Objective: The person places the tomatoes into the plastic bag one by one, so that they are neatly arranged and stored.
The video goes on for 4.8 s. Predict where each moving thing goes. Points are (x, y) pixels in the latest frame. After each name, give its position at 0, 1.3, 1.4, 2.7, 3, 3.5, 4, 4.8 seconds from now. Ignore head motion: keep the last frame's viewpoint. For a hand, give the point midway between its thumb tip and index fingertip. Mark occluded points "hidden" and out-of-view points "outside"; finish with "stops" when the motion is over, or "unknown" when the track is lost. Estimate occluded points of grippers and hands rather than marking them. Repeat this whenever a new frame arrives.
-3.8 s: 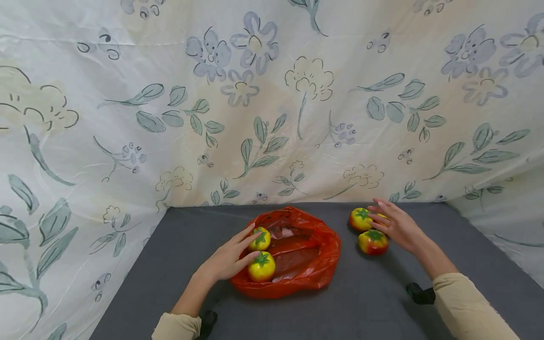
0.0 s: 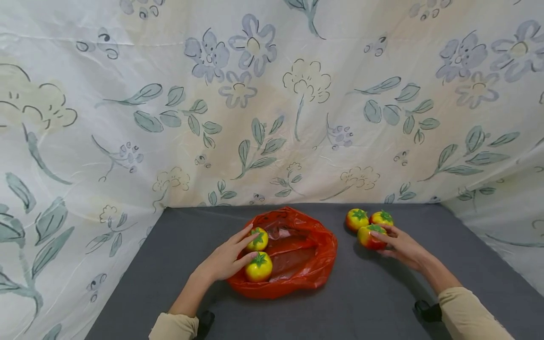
red and yellow tomato: (372, 237) (344, 211) (340, 209) (292, 220) (287, 225) (283, 228) (281, 231) (279, 232)
right hand: (379, 230) (348, 202) (343, 201) (294, 214) (287, 218) (284, 222) (281, 225) (281, 226)

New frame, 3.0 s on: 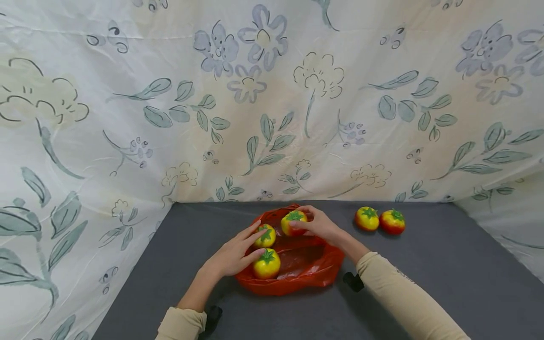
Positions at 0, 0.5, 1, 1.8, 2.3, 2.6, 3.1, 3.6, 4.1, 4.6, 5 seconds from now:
red and yellow tomato: (295, 224) (291, 227) (288, 231) (287, 231) (287, 231) stops
right hand: (295, 217) (292, 221) (288, 224) (288, 225) (288, 224) (289, 223) (292, 223) (295, 222) (304, 212) (319, 197) (337, 192)

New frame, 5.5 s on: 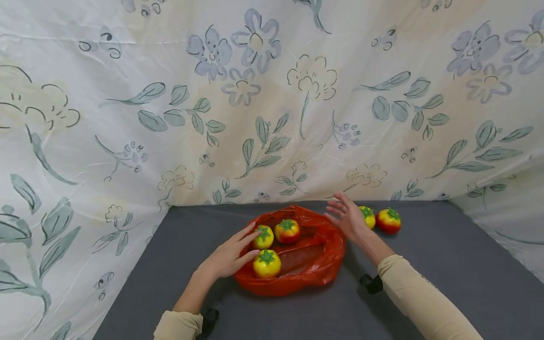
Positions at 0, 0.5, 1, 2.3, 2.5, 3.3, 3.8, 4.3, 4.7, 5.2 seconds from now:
right hand: (339, 193) (357, 189) (379, 186) (423, 195) (425, 197) (418, 210) (411, 214) (401, 215) stops

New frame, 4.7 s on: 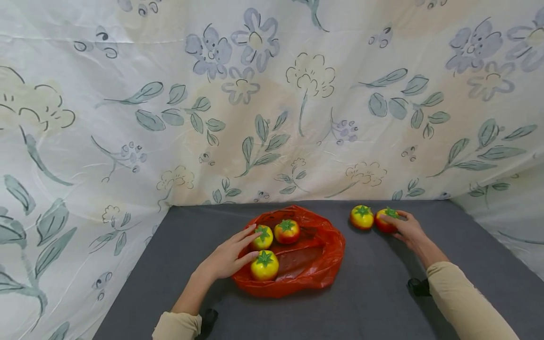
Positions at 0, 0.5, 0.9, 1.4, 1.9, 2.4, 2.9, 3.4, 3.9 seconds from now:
red and yellow tomato: (388, 221) (390, 222) (396, 222) (397, 218) (390, 211) (380, 203) (374, 202) (367, 200) (361, 199)
right hand: (396, 214) (399, 215) (405, 214) (407, 211) (399, 202) (390, 195) (383, 193) (375, 192) (368, 190)

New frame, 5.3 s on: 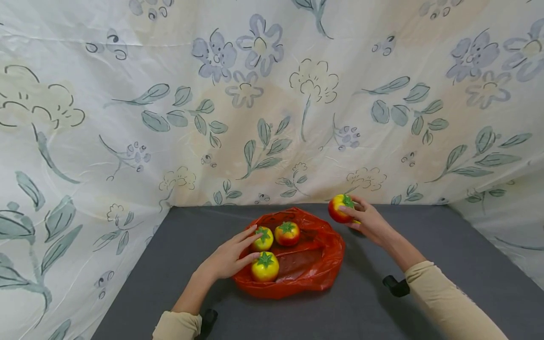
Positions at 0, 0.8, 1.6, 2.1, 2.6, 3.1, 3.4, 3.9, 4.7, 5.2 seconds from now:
red and yellow tomato: (343, 209) (328, 214) (314, 225) (306, 231) (298, 245) (294, 251) (292, 252) (290, 254) stops
right hand: (347, 201) (332, 206) (316, 218) (308, 225) (300, 238) (295, 243) (294, 245) (291, 247) stops

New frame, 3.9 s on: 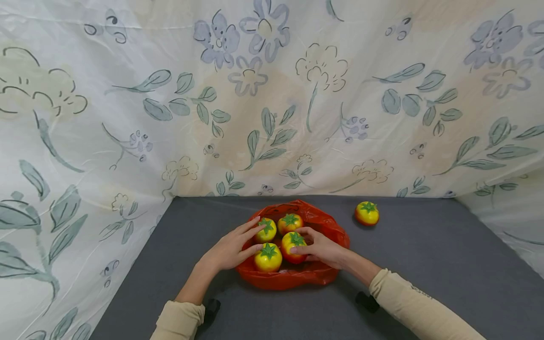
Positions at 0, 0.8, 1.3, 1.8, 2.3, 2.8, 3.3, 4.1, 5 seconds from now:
right hand: (295, 241) (294, 242) (294, 244) (294, 243) (295, 242) (301, 230) (310, 216) (337, 191) (371, 183)

